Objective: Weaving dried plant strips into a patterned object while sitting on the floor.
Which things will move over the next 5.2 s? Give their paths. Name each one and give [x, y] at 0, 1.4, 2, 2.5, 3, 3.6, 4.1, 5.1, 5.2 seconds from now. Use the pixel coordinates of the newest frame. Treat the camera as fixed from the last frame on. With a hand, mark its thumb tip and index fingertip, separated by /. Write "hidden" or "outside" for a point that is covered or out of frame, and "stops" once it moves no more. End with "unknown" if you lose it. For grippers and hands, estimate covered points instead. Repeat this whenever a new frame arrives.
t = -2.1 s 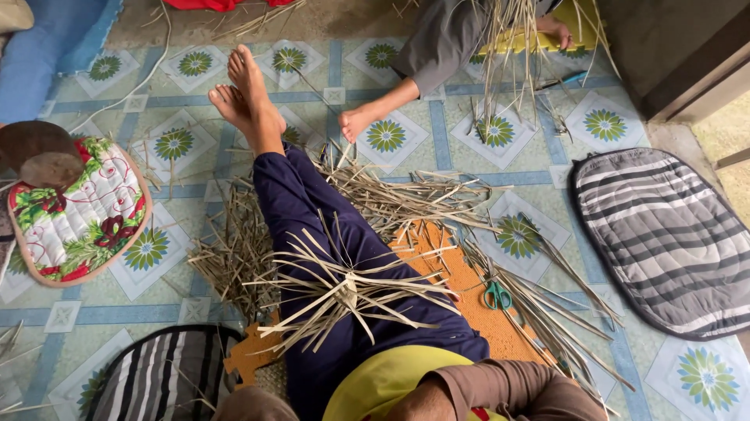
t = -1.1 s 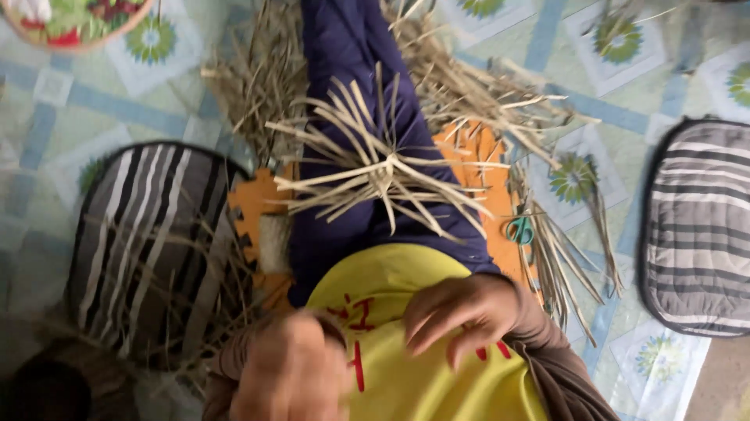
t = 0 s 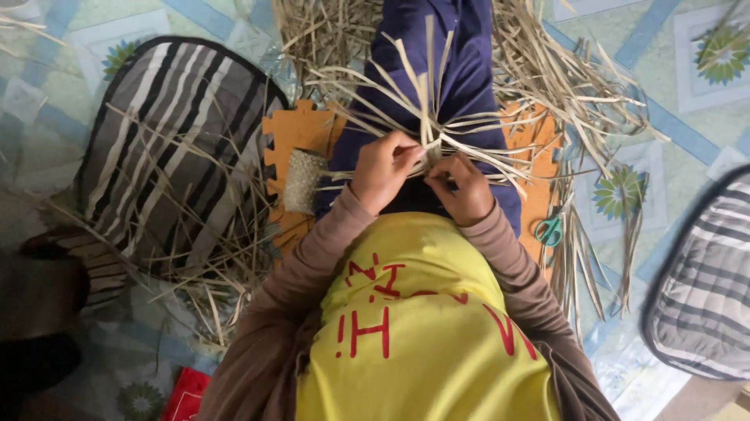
small woven piece with radiating dried plant strips: [431, 150] [430, 153] [426, 164] [423, 168] [426, 163] [430, 150] [429, 149] [429, 145] [431, 142]
left hand: [423, 152]/[415, 150] [426, 154]/[424, 152] [414, 163]/[413, 158] [408, 168]/[412, 160] [411, 165]/[415, 158] [401, 147]/[403, 149] [416, 151]/[414, 145] [420, 161]/[418, 147] [419, 161]/[419, 148]
right hand: [425, 177]/[432, 175] [431, 151]/[434, 149] [437, 180]/[431, 180] [440, 192]/[427, 184] [438, 185]/[430, 179] [443, 181]/[431, 171] [437, 178]/[434, 174] [439, 144]/[438, 137] [448, 139]/[446, 133]

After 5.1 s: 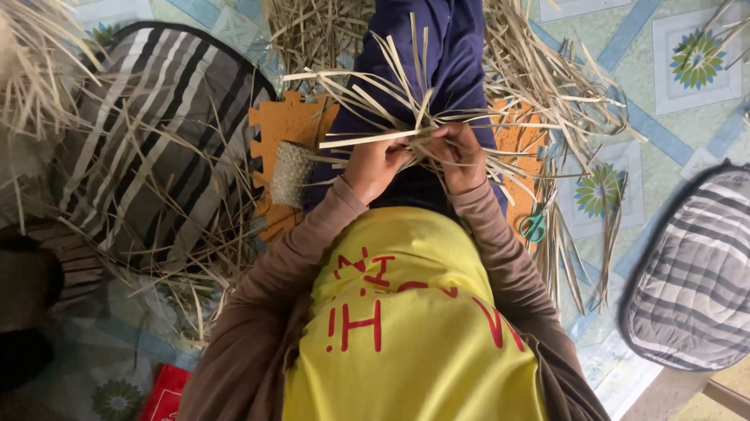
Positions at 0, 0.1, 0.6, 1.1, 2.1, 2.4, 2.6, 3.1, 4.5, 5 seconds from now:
small woven piece with radiating dried plant strips: [422, 139] [424, 137] [424, 141] [424, 140] [429, 130] [435, 128] [434, 127] [433, 125] stops
left hand: [414, 156]/[412, 141] [413, 155]/[414, 142] [413, 149]/[409, 137] [411, 144]/[417, 139] [427, 147]/[431, 119] [384, 105]/[355, 75] [425, 193]/[433, 188] [423, 145]/[419, 137] [420, 129]/[422, 130] [436, 140]/[427, 135]
right hand: [434, 139]/[433, 132] [443, 134]/[441, 128] [421, 159]/[434, 138] [418, 156]/[424, 138] [426, 148]/[420, 145] [438, 128]/[441, 123] [439, 122]/[439, 120] [442, 119]/[444, 114] [441, 123]/[442, 117] [435, 152]/[444, 130]

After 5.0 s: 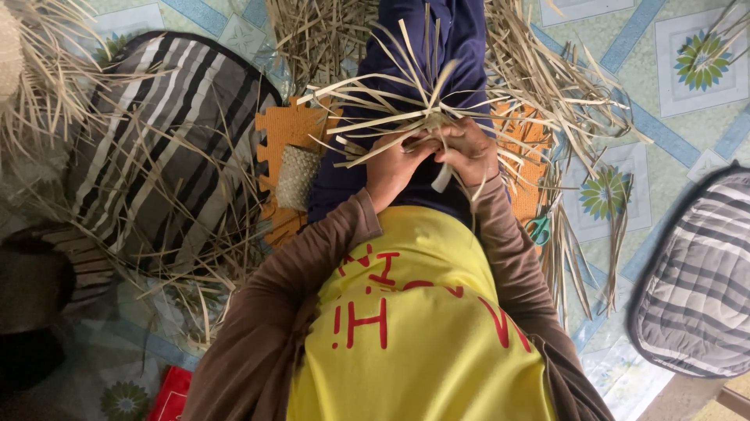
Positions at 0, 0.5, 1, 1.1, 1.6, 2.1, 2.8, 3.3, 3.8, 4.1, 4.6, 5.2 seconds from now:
left hand: [439, 142]/[430, 137] [431, 129]/[424, 130] [424, 134]/[429, 134] [426, 135]/[430, 135] [421, 144]/[429, 145] [426, 140]/[432, 127] [449, 145]/[434, 132] [443, 141]/[442, 142] [433, 139]/[438, 129] [436, 142]/[446, 131] [450, 134]/[445, 121] [428, 138]/[439, 135]
right hand: [438, 154]/[447, 132] [430, 148]/[435, 138] [439, 149]/[444, 134] [426, 148]/[427, 126] [429, 146]/[429, 136] [446, 138]/[451, 133] [437, 148]/[450, 126] [440, 149]/[432, 131] [447, 139]/[447, 134] [439, 144]/[451, 127] [436, 147]/[447, 133] [430, 145]/[434, 125]

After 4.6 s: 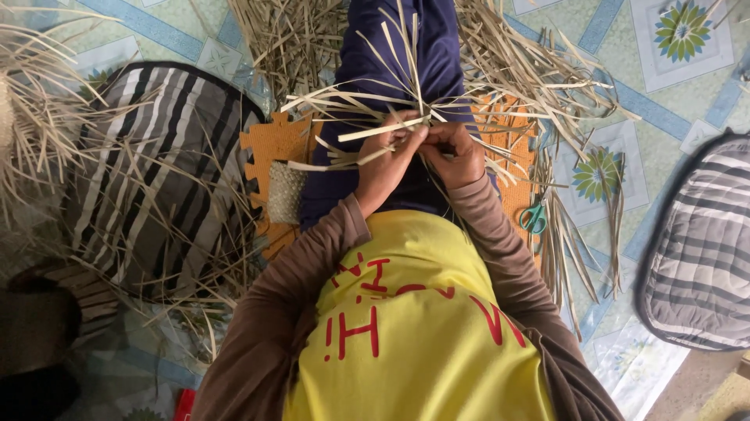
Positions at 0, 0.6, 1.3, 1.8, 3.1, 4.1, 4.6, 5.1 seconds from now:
small woven piece with radiating dried plant strips: [424, 123] [426, 124] [422, 127] [418, 134] stops
left hand: [429, 131]/[424, 119] [410, 136]/[421, 133] [419, 139]/[420, 114] [407, 131]/[406, 127] [405, 131]/[410, 124] [410, 128]/[412, 125] [411, 130]/[416, 128] [409, 133]/[413, 132]
right hand: [419, 145]/[429, 130] [413, 143]/[413, 123] [415, 154]/[419, 147] [418, 157]/[410, 152] [432, 152]/[419, 149] [424, 166]/[432, 146] [428, 156]/[434, 154] [428, 128]/[426, 134]

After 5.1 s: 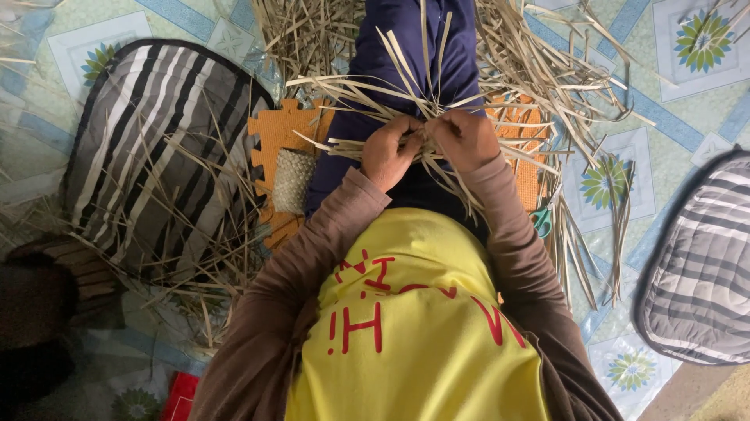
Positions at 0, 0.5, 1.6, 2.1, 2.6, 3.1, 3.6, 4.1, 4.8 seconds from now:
left hand: [418, 129]/[422, 128] [419, 127]/[424, 126] [415, 119]/[425, 112] [426, 122]/[431, 117] [424, 121]/[431, 120] [428, 124]/[430, 121] [423, 120]/[418, 121] [424, 119]/[426, 123] [418, 116]/[420, 121]
right hand: [438, 125]/[435, 131] [455, 97]/[440, 89] [437, 138]/[433, 134] [437, 138]/[436, 132] [432, 100]/[433, 97] [438, 126]/[452, 117] [411, 113]/[414, 115] [421, 109]/[433, 98] [432, 141]/[430, 140]

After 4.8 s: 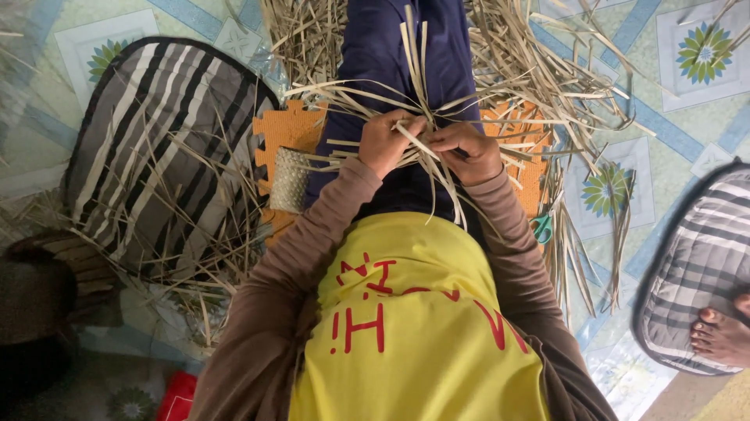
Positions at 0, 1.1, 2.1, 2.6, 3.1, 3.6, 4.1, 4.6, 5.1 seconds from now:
left hand: [420, 121]/[422, 125] [325, 98]/[252, 79] [408, 137]/[405, 131] [409, 140]/[408, 140] [427, 134]/[423, 97] [412, 128]/[410, 122] [419, 126]/[418, 128] [424, 131]/[417, 128] [418, 131]/[423, 132]
right hand: [434, 145]/[432, 145] [426, 147]/[423, 142] [426, 145]/[421, 141] [420, 127]/[417, 126] [420, 130]/[419, 126] [420, 133]/[428, 123] [424, 136]/[430, 123] [429, 128]/[423, 116] [424, 127]/[430, 117]

